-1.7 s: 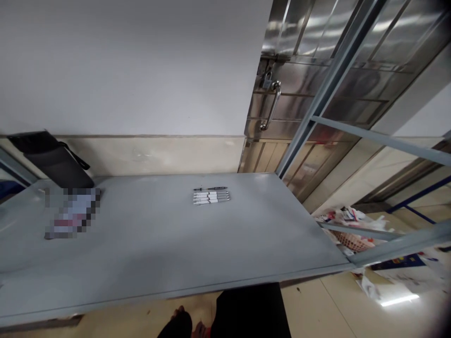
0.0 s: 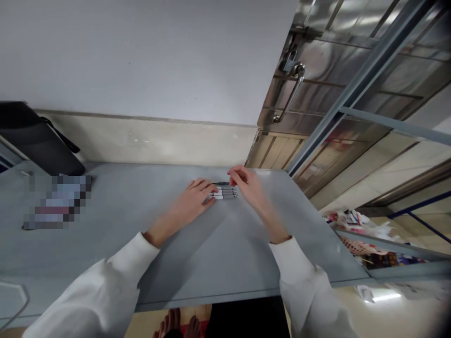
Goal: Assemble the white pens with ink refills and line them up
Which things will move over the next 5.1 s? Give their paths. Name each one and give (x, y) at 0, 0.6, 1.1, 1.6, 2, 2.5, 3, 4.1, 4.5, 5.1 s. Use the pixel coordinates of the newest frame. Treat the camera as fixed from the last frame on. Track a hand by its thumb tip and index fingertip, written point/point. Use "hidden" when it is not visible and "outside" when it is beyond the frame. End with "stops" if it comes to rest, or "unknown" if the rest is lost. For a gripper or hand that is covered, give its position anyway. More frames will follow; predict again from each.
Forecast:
white pen: (216, 198) (216, 200) (214, 188) (213, 189) (215, 187) (214, 187) (215, 190) (212, 189) (209, 184) (206, 181)
grey pen grip section: (230, 197) hidden hidden hidden hidden hidden hidden (230, 188) (235, 181) (246, 180)
left hand: (214, 198)/(218, 196) (214, 201)/(216, 200) (213, 190)/(213, 191) (204, 187)/(208, 194) (210, 185)/(212, 192) (210, 187)/(216, 187) (211, 188)/(217, 190) (209, 186)/(212, 195) (207, 185)/(212, 183) (205, 183)/(210, 181)
right hand: (230, 172)/(230, 178) (228, 188)/(228, 192) (225, 188)/(223, 192) (227, 187)/(222, 195) (227, 185)/(223, 192) (222, 189)/(222, 187) (223, 187)/(223, 190) (224, 189)/(226, 187) (230, 179)/(229, 180) (247, 173)/(243, 175)

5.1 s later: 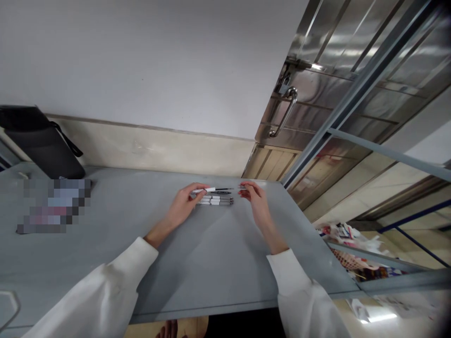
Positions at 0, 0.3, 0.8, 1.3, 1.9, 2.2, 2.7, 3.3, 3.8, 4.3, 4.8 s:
black ink refill: (223, 189) (224, 190) (228, 186) (228, 181) stops

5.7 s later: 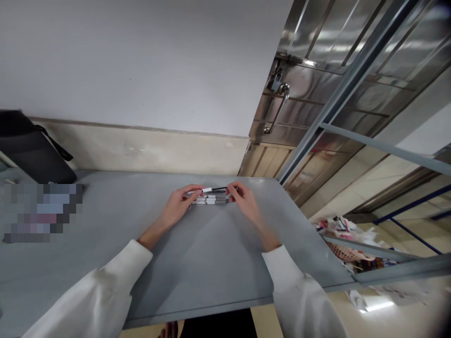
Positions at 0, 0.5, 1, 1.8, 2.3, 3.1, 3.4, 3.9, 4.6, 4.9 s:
grey pen grip section: hidden hidden hidden (235, 187) (232, 185) (226, 189) (222, 190) (223, 196) (221, 192) (221, 193)
right hand: (228, 185)/(227, 192) (222, 187)/(223, 195) (223, 186)/(222, 199) (236, 184)/(232, 185) (237, 183)/(233, 183) (224, 186)/(223, 187) (220, 190)/(219, 190) stops

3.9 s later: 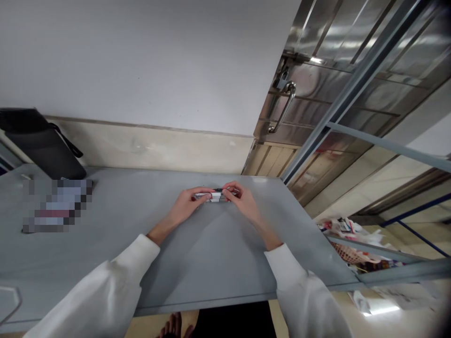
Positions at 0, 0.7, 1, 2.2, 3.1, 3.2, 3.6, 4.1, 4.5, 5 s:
white pen: (212, 194) (211, 191) (211, 192) (211, 193) (212, 193) (213, 194) (212, 193) (211, 192) (211, 193) (207, 186)
left hand: (211, 194)/(215, 192) (210, 191)/(214, 190) (210, 190)/(214, 190) (211, 193)/(214, 192) (211, 194)/(214, 192) (211, 194)/(215, 192) (211, 193)/(214, 192) (211, 194)/(213, 192) (211, 193)/(212, 192) (207, 185)/(206, 184)

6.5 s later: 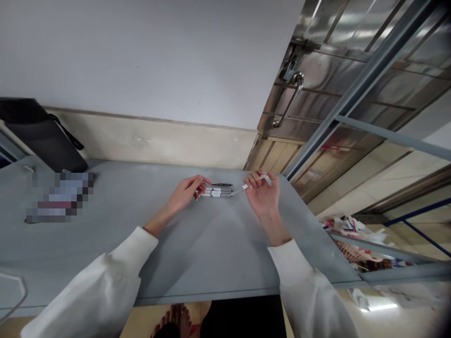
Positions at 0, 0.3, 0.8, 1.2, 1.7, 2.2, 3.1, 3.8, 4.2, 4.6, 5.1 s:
white pen: (249, 184) (249, 184) (250, 184) (250, 184) (253, 183) (254, 182) (230, 186) (219, 184) (218, 211) (217, 222) (217, 222)
grey pen grip section: (237, 192) (237, 191) (238, 190) (238, 189) (241, 188) (242, 188) (238, 204) (205, 183) hidden hidden hidden
left hand: (206, 176)/(211, 186) (205, 176)/(212, 186) (205, 176)/(212, 186) (205, 177)/(212, 187) (206, 177)/(212, 187) (206, 177)/(212, 187) (216, 187)/(219, 184) (210, 181)/(208, 184) (205, 213)/(204, 213) (204, 227)/(200, 226) (202, 226)/(201, 226)
right hand: (268, 169)/(264, 177) (268, 169)/(266, 177) (270, 169)/(268, 176) (269, 169)/(268, 176) (272, 168)/(272, 175) (275, 167)/(271, 175) (230, 181)/(229, 181) (236, 181)/(233, 189) (228, 211)/(228, 212) (228, 223)/(227, 223) (227, 222)/(227, 220)

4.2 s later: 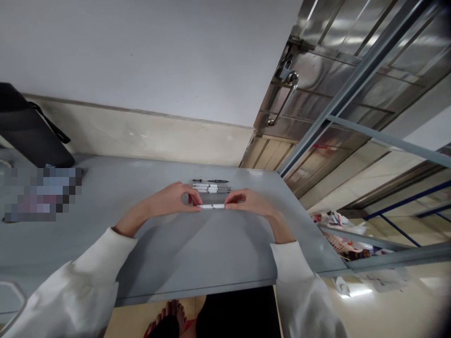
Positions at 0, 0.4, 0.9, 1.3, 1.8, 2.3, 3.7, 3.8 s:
white pen: (215, 207) (214, 218) stops
left hand: (202, 209)/(201, 209) (201, 223)/(197, 222) (200, 222)/(198, 222) (203, 214)/(202, 214) (202, 194)/(207, 194) (202, 196)/(207, 196) (212, 185)/(212, 186) (211, 184)/(211, 186)
right hand: (225, 207)/(225, 208) (225, 218)/(224, 218) (225, 217)/(224, 216) (224, 208)/(224, 210) (227, 192)/(225, 191) (226, 193)/(224, 192) (227, 181)/(224, 191) (226, 182)/(224, 191)

